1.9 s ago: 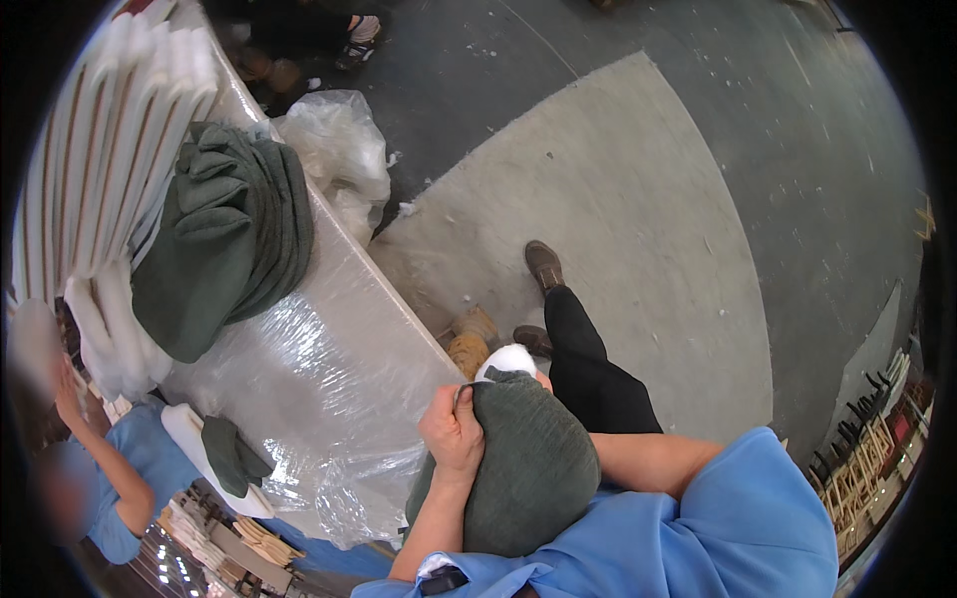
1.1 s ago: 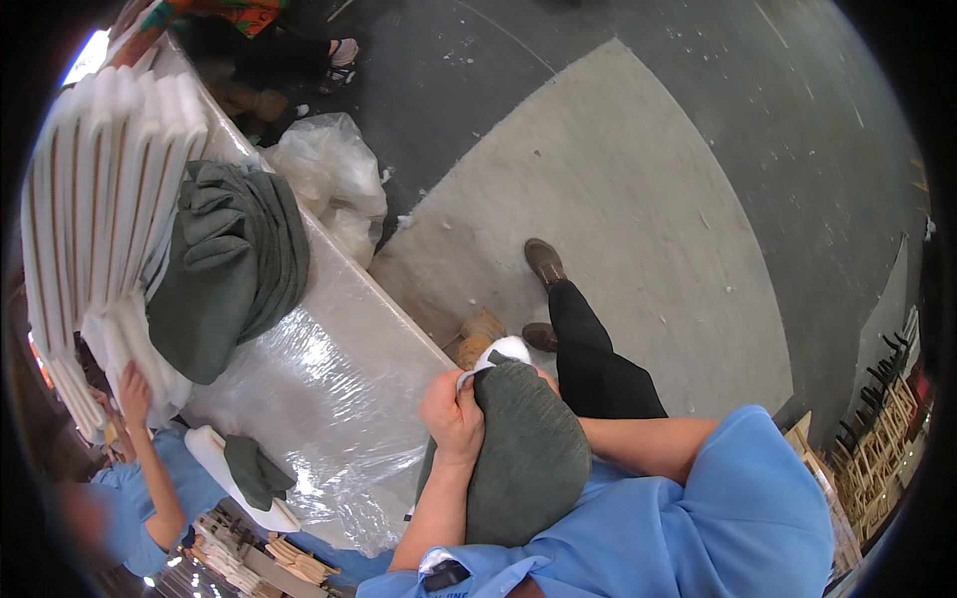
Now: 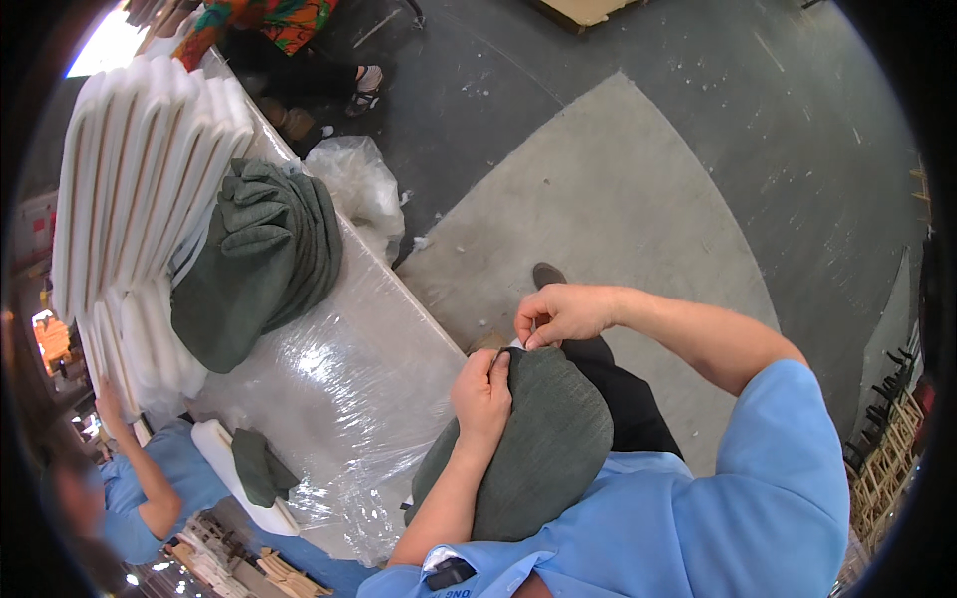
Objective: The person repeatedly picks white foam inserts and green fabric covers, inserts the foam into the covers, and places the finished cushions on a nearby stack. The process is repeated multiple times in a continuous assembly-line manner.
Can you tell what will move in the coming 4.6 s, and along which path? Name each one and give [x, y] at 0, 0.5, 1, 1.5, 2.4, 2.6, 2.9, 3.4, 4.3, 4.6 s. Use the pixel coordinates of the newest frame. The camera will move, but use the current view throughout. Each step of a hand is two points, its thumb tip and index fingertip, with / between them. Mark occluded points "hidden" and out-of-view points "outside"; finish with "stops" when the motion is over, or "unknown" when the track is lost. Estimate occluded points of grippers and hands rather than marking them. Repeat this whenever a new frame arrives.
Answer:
left hand: [505, 356]/[501, 363] [514, 328]/[505, 344] [512, 329]/[504, 336] [501, 340]/[495, 352] [485, 351]/[479, 368] [482, 350]/[476, 366] [488, 352]/[483, 366] [489, 343]/[480, 303] [464, 355]/[444, 312] [484, 335]/[460, 300]
right hand: [525, 348]/[527, 344] [526, 324]/[536, 327] [517, 335]/[519, 347] [514, 339]/[517, 350] [498, 350]/[499, 366] [496, 349]/[497, 366] [534, 329]/[536, 346] [534, 360]/[576, 351] [519, 328]/[542, 346] [518, 347]/[540, 351]

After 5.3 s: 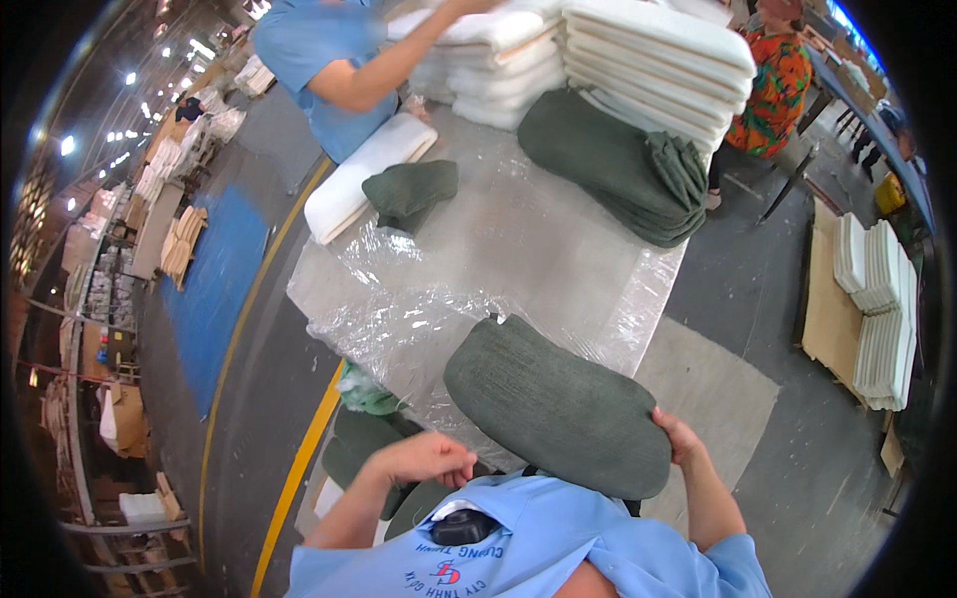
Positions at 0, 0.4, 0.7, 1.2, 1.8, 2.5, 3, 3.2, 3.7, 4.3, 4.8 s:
green fabric-covered foam cushion: [553, 407] [569, 356] [599, 360] [586, 417] [573, 414] [572, 418] [577, 418] [577, 423] [583, 455] [597, 459] [613, 465]
left hand: [487, 459]/[485, 468] [543, 370]/[532, 339] [557, 383]/[560, 323] [567, 433]/[580, 382] [656, 404]/[645, 391] [638, 400]/[635, 388] [640, 410]/[635, 396] [640, 416]/[639, 405] [648, 430]/[638, 427] [658, 410]/[644, 410] [667, 416]/[654, 417]
right hand: [652, 407]/[635, 414] [629, 430]/[637, 406] [642, 395]/[646, 377] [625, 413]/[619, 418] [627, 406]/[614, 400] [631, 415]/[621, 406] [632, 418]/[624, 407] [633, 424]/[625, 413] [636, 431]/[622, 425] [649, 414]/[633, 411] [649, 422]/[643, 420]

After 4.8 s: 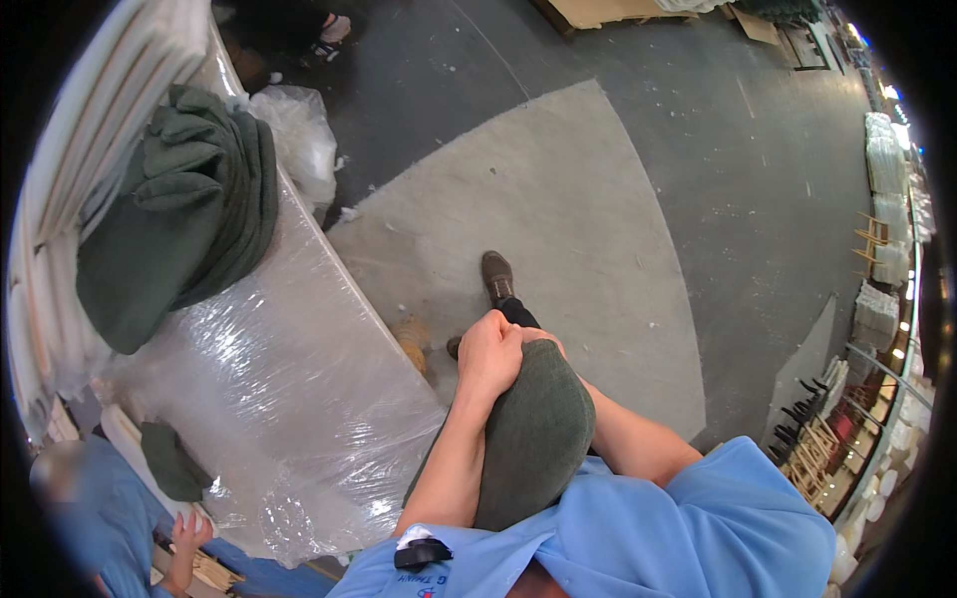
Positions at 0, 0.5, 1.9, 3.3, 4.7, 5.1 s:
green fabric-covered foam cushion: [523, 434] [524, 433] [481, 480] [463, 477] [433, 539] [449, 506]
left hand: [514, 324]/[504, 338] [485, 328]/[479, 345] [426, 443]/[423, 429] [399, 483]/[400, 485] [371, 553]/[384, 525] [423, 489]/[421, 480]
right hand: [506, 340]/[498, 345] [484, 335]/[488, 344] [471, 316]/[479, 376] [389, 391]/[403, 376] [475, 555]/[434, 592] [440, 540]/[409, 537]

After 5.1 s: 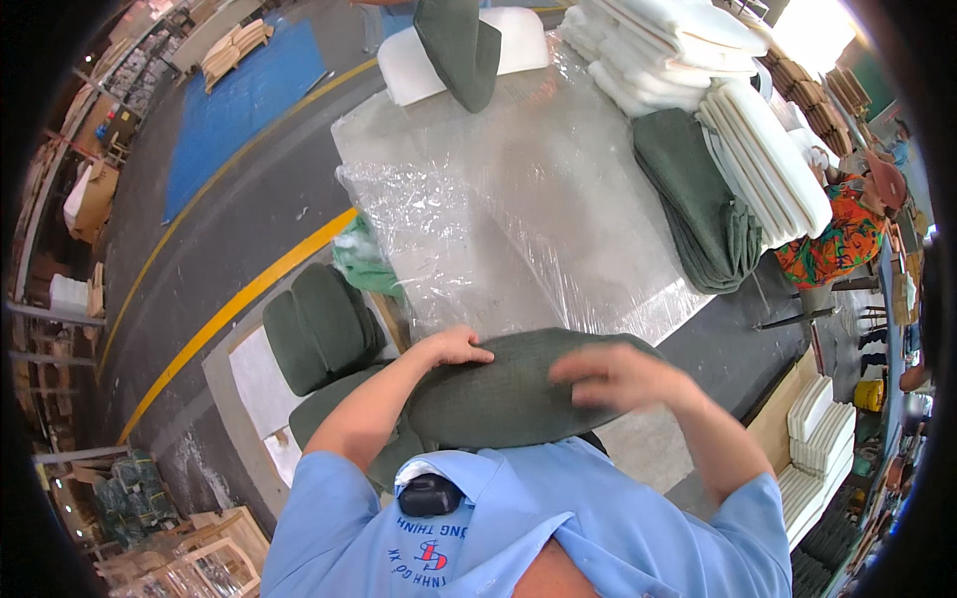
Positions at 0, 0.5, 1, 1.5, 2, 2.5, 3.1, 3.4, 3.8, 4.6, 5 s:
green fabric-covered foam cushion: [520, 389] [528, 393] [538, 388] [533, 395] [529, 400] [533, 404] [552, 293] [537, 303] [560, 294] [540, 302] [556, 286]
left hand: [494, 360]/[480, 355] [496, 329]/[482, 334] [458, 325]/[452, 316] [465, 411]/[412, 391] [452, 383]/[416, 396] [443, 359]/[432, 372] [446, 148]/[488, 153] [472, 151]/[513, 153] [472, 155]/[505, 150] [567, 114]/[593, 155] [479, 187]/[501, 183]
right hand: [577, 390]/[556, 360] [551, 327]/[558, 326] [579, 312]/[585, 303] [610, 398]/[652, 359] [610, 373]/[644, 367] [606, 350]/[625, 363] [560, 422]/[589, 396] [593, 357]/[589, 344] [524, 192]/[511, 171] [523, 197]/[516, 203] [560, 192]/[551, 204]

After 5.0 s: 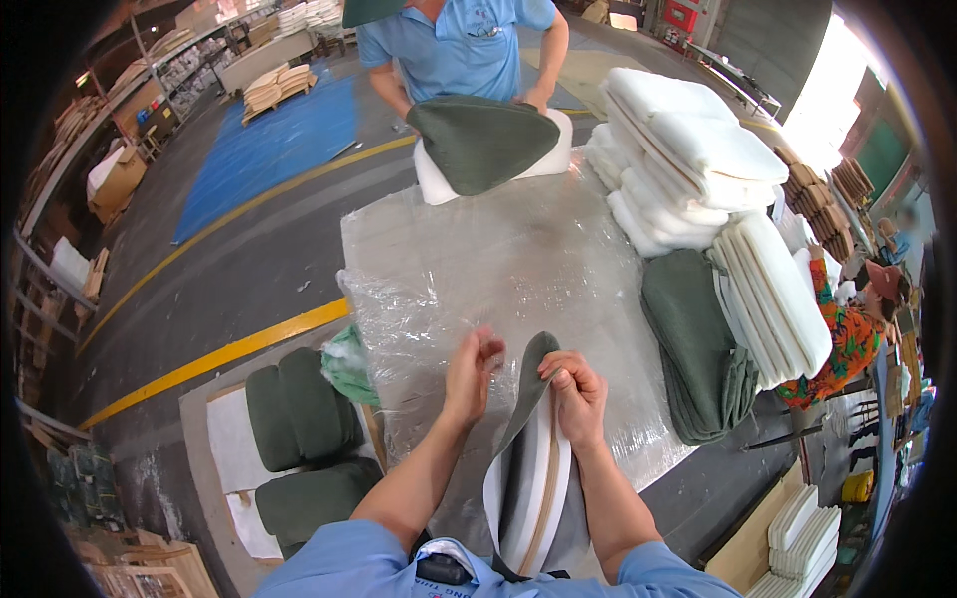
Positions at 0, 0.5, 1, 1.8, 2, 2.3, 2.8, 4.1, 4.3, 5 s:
green fabric-covered foam cushion: [534, 463] [537, 468] [537, 447] [537, 440] [539, 435] [528, 460] [522, 439] [511, 437] [526, 432] [551, 472]
left hand: [475, 334]/[498, 329] [530, 439]/[545, 459] [526, 351]/[538, 370] [577, 326]/[565, 345] [509, 306]/[537, 317] [533, 415]/[552, 435] [511, 348]/[532, 367] [462, 302]/[462, 310] [399, 346]/[411, 350] [487, 542]/[484, 484]
right hand: [555, 369]/[544, 376] [568, 403]/[558, 405] [558, 377]/[552, 383] [551, 379]/[547, 382] [551, 387]/[548, 389] [555, 415]/[549, 412] [545, 385]/[537, 387] [621, 446]/[611, 424] [648, 483]/[626, 461] [668, 358]/[639, 359]

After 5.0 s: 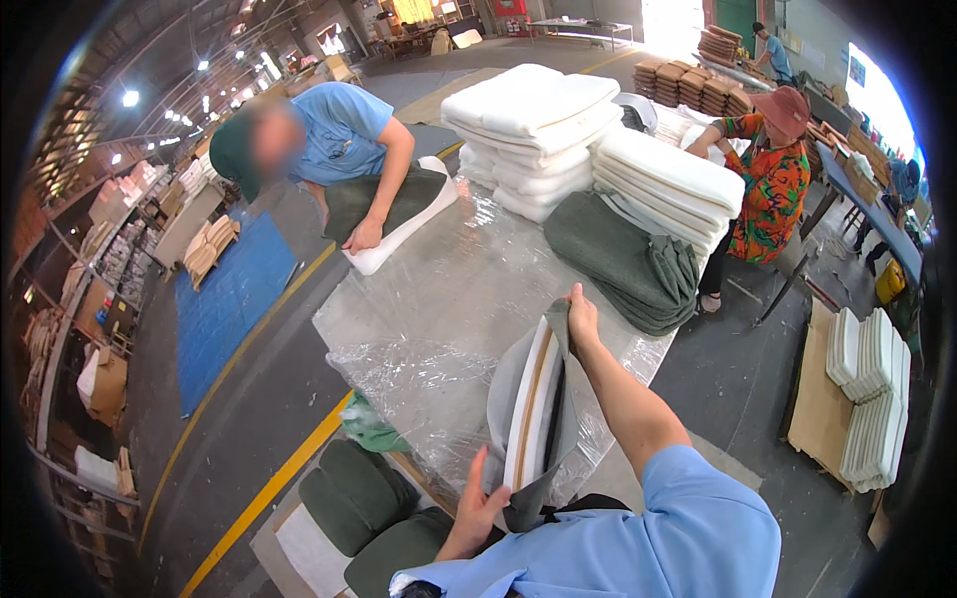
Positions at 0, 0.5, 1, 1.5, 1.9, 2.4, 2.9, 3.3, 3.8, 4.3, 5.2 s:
green fabric-covered foam cushion: [534, 411] [536, 411] [558, 406] [563, 405] [554, 402] [546, 406] [532, 368] [519, 402] [528, 455] [505, 464] [495, 476]
left hand: [511, 489]/[484, 445] [547, 323]/[546, 291] [566, 300]/[567, 301] [559, 315]/[565, 321] [546, 316]/[553, 319] [532, 318]/[540, 320] [497, 321]/[507, 326] [541, 454]/[498, 370] [517, 523]/[494, 443] [467, 484]/[476, 457] [440, 482]/[412, 406]
right hand: [577, 278]/[561, 295] [566, 324]/[571, 324] [565, 316]/[581, 331] [560, 347]/[580, 356] [565, 303]/[568, 321] [537, 304]/[534, 300] [574, 245]/[543, 258] [559, 321]/[544, 335] [618, 373]/[552, 386] [526, 471]/[527, 424] [443, 400]/[437, 411]

